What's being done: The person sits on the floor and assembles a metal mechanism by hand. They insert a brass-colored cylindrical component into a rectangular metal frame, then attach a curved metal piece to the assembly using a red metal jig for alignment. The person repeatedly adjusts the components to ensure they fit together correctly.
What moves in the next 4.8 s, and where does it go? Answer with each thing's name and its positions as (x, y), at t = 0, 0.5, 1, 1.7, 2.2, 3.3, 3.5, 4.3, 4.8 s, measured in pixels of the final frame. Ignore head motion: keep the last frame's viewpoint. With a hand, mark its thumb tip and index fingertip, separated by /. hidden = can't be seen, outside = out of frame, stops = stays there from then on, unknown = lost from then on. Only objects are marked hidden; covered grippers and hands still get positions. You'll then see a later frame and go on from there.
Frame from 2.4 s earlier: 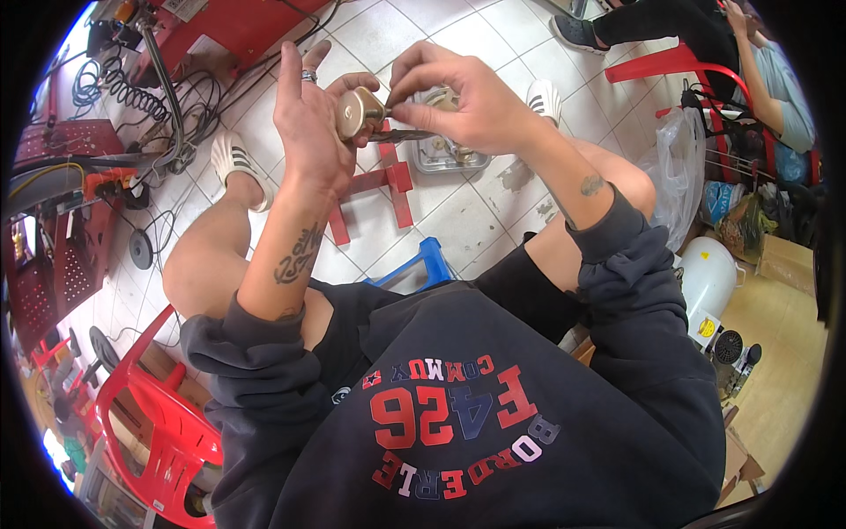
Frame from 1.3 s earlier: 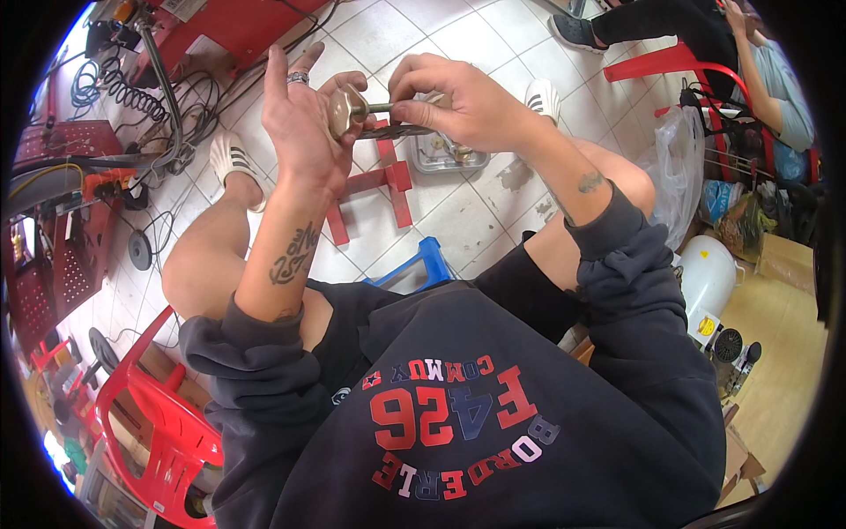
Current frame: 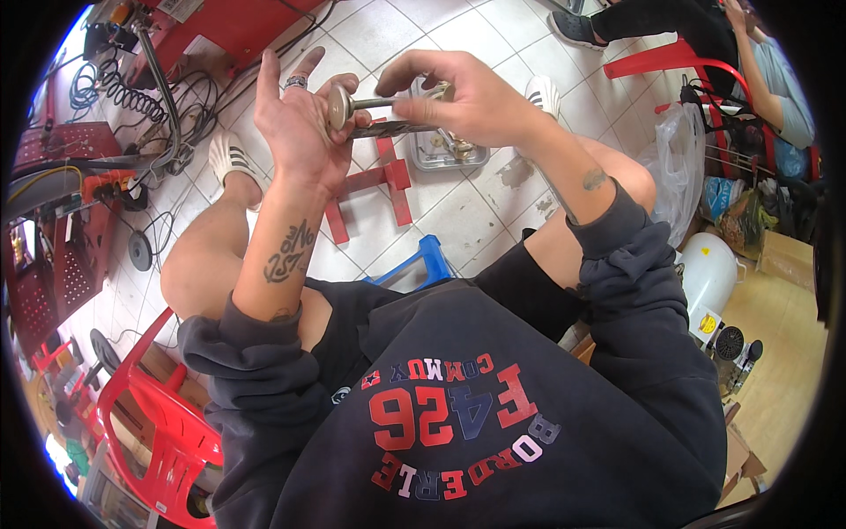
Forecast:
U-shaped metal bracket frame: (390, 128) (393, 131) (384, 120) (394, 116) (389, 123) (330, 76) (334, 85) (344, 88) (364, 117)
brass screw with star knob: (366, 103) (366, 106) (372, 100) (390, 97) (385, 98) (294, 78) (280, 76) (283, 69) (291, 83)
brass screw with star knob: hidden hidden hidden hidden hidden (437, 134) (440, 130) (474, 18) (484, 42)
left hand: (266, 56)/(327, 57) (273, 56)/(335, 57) (326, 53)/(354, 56) (347, 49)/(363, 58) (344, 47)/(361, 56) (246, 85)/(265, 71) (243, 94)/(265, 76) (270, 59)/(285, 57) (255, 51)/(289, 67)
right hand: (395, 109)/(391, 95) (391, 111)/(387, 110) (394, 104)/(386, 96) (413, 101)/(397, 90) (409, 111)/(411, 101) (444, 139)/(450, 130) (440, 147)/(446, 140) outside/(435, 7) (450, 50)/(437, 38)

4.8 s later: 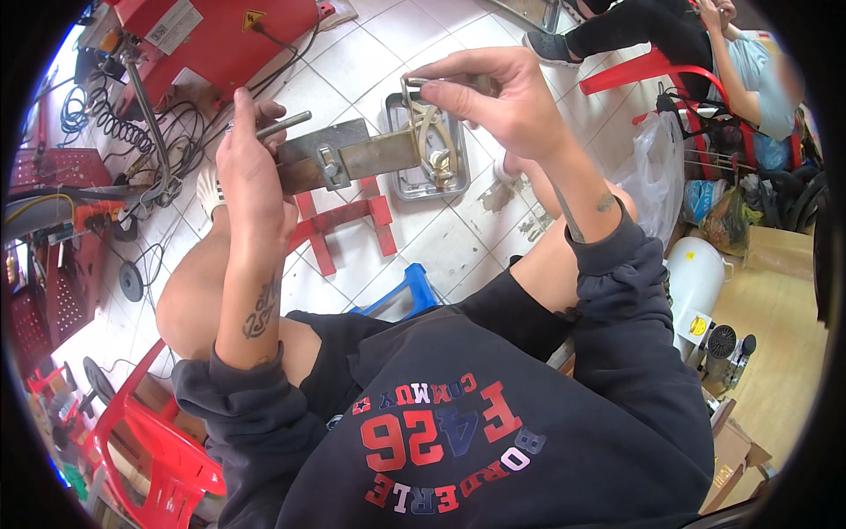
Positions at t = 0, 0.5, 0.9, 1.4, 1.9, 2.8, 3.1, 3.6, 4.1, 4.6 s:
U-shaped metal bracket frame: (344, 159) (330, 159) (319, 174) (317, 173) (333, 171) (331, 165) stops
brass screw with star knob: (274, 127) (248, 147) (244, 163) (240, 166) (255, 158) (256, 149) (258, 148) (262, 145) (276, 144) (281, 144)
brass screw with star knob: (453, 83) (444, 92) (440, 98) (441, 96) (456, 101) (443, 94) (438, 96) (442, 96) (428, 100) (427, 107)
left hand: (238, 96)/(271, 111) (184, 114)/(236, 148) (174, 133)/(223, 161) (164, 147)/(213, 169) (182, 128)/(228, 156) (198, 118)/(234, 150) (201, 113)/(236, 150) (203, 110)/(246, 143) (224, 101)/(256, 137) (235, 101)/(258, 139)
right hand: (421, 94)/(409, 82) (409, 104)/(400, 85) (410, 114)/(402, 92) (425, 109)/(413, 83) (424, 118)/(427, 98) (406, 105)/(415, 86) (408, 109)/(410, 81) (413, 107)/(414, 80) (428, 113)/(418, 87) (421, 110)/(417, 90)

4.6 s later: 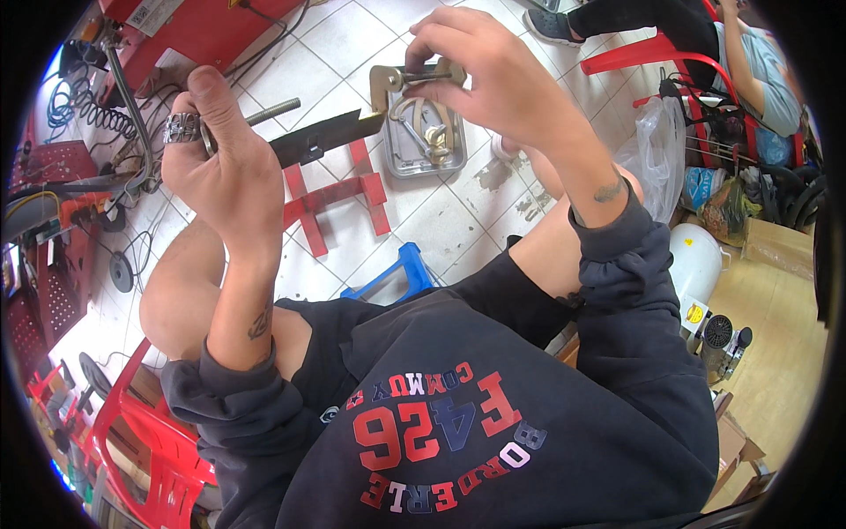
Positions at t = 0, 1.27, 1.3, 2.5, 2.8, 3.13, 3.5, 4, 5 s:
U-shaped metal bracket frame: (319, 139) (323, 139) (323, 139) (323, 134) (323, 134) (326, 135) (349, 100) (365, 97) (364, 114)
brass screw with star knob: (259, 118) (259, 112) (260, 111) (250, 109) (250, 110) (256, 111) (300, 107) (364, 142) (360, 166)
brass screw with star knob: (427, 75) (427, 79) (429, 79) (423, 51) (421, 50) (425, 51) outside (281, 71) (292, 56)
left hand: (206, 72)/(235, 114) (213, 63)/(242, 119) (214, 62)/(243, 118) (200, 70)/(240, 104) (200, 71)/(241, 103) (206, 77)/(245, 103) (256, 99)/(300, 102) (319, 68)/(284, 45) (307, 62)/(307, 30)
right hand: (420, 79)/(416, 56) (422, 93)/(412, 67) (422, 93)/(411, 67) (456, 17)/(425, 9) (445, 50)/(438, 17) (443, 50)/(431, 40) (386, 46)/(361, 32) (349, 101)/(353, 97) (355, 87)/(345, 93)

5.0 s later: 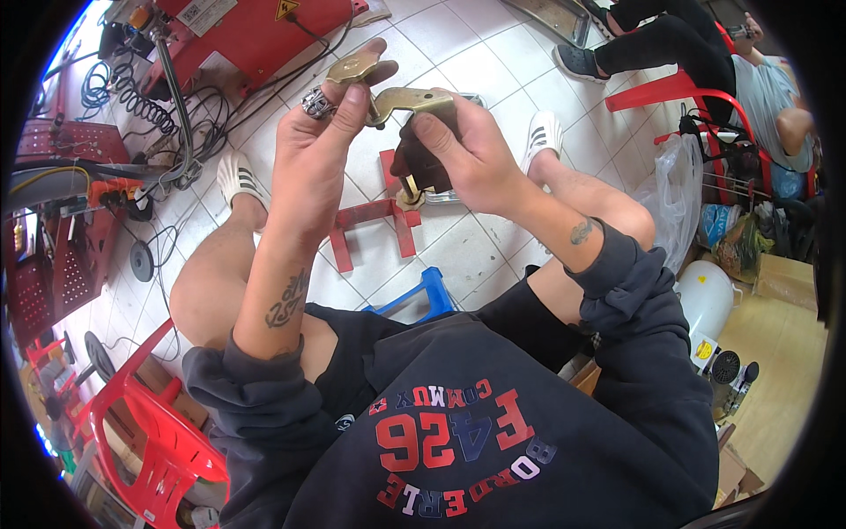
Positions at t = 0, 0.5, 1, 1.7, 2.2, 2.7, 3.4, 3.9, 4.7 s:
U-shaped metal bracket frame: (418, 143) (422, 136) (418, 146) (422, 140) (420, 148) (429, 154) (418, 174) (414, 179) (423, 173)
brass screw with star knob: (410, 189) (409, 179) (409, 185) (409, 184) (402, 193) (402, 199) (391, 227) (385, 232) (396, 227)
brass screw with star knob: (360, 82) (364, 73) (365, 78) (371, 82) (373, 82) (374, 87) (357, 105) stops
left hand: (375, 90)/(373, 60) (382, 91)/(333, 39) (380, 93)/(313, 51) (397, 93)/(369, 88) (387, 86)/(349, 59) (376, 86)/(333, 58) (350, 84)/(334, 79) (367, 95)/(334, 84) (319, 70)/(349, 64)
right hand: (413, 118)/(400, 121) (414, 110)/(401, 111) (416, 111)/(402, 116) (416, 110)/(406, 122) (415, 105)/(405, 124) (429, 92)/(403, 116) (439, 157)/(386, 131) (451, 170)/(379, 136) (398, 141)/(386, 135)

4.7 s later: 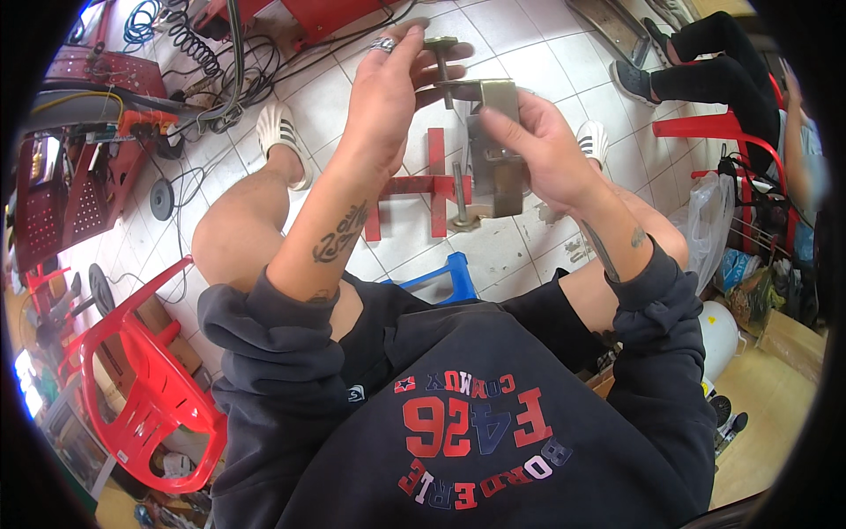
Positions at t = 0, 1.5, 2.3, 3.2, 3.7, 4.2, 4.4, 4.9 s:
U-shaped metal bracket frame: (497, 151) (491, 88) (525, 90) (551, 73) (526, 91) (525, 95) (535, 80) (534, 76)
brass screw with star knob: (460, 198) (553, 104) (581, 59) (606, 52) (583, 61) (581, 63) (591, 60) (594, 56)
brass screw with star knob: (443, 69) (397, 68) (442, 34) (479, 0) (447, 34) (443, 39) (463, 15) (458, 7)
left hand: (412, 26)/(437, 29) (348, 46)/(393, 33) (420, 31)/(427, 53) (289, 20)/outside (426, 29)/(440, 55) (405, 16)/(420, 48) (425, 70)/(408, 61) (638, 367)/(682, 323)
right hand: (482, 113)/(465, 106) (570, 55)/(501, 75) (564, 71)/(567, 49) (590, 59)/(597, 45) (565, 72)/(582, 57) (564, 76)/(581, 57) (572, 71)/(585, 54) (571, 63)/(590, 51)

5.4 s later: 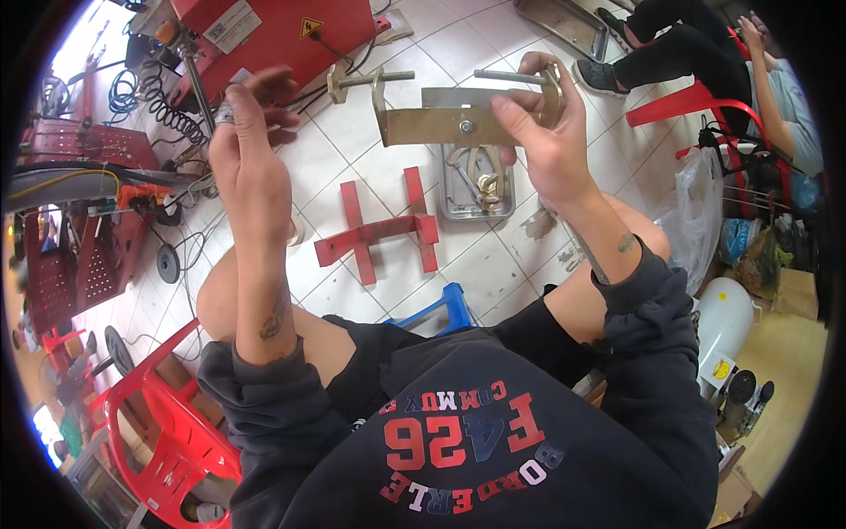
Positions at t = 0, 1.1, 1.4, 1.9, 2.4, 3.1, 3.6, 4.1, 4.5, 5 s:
U-shaped metal bracket frame: (461, 123) (462, 115) (455, 122) (450, 129) (455, 121) (450, 130) (448, 142) (452, 135) (479, 119) (483, 112)
brass screw with star knob: (516, 78) (515, 74) (508, 80) (500, 83) (508, 78) (499, 83) (492, 92) (497, 88) (527, 82) (528, 79)
brass screw with star knob: (368, 79) (374, 69) (370, 77) (365, 91) (374, 78) (365, 91) (368, 111) (369, 101) (416, 76) (420, 75)
left hand: (240, 80)/(288, 73) (278, 99)/(329, 76) (284, 98)/(335, 84) (275, 109)/(327, 92) (282, 107)/(334, 96) (265, 111)/(343, 94) (276, 109)/(338, 118) (297, 113)/(300, 63) (335, 113)/(310, 56) (313, 77)/(323, 59)
right hand: (494, 97)/(518, 72) (494, 93)/(512, 68) (487, 101)/(506, 75) (483, 103)/(500, 79) (487, 98)/(506, 76) (481, 105)/(497, 78) (474, 113)/(493, 87) (481, 110)/(497, 83) (516, 99)/(522, 70) (512, 93)/(521, 65)

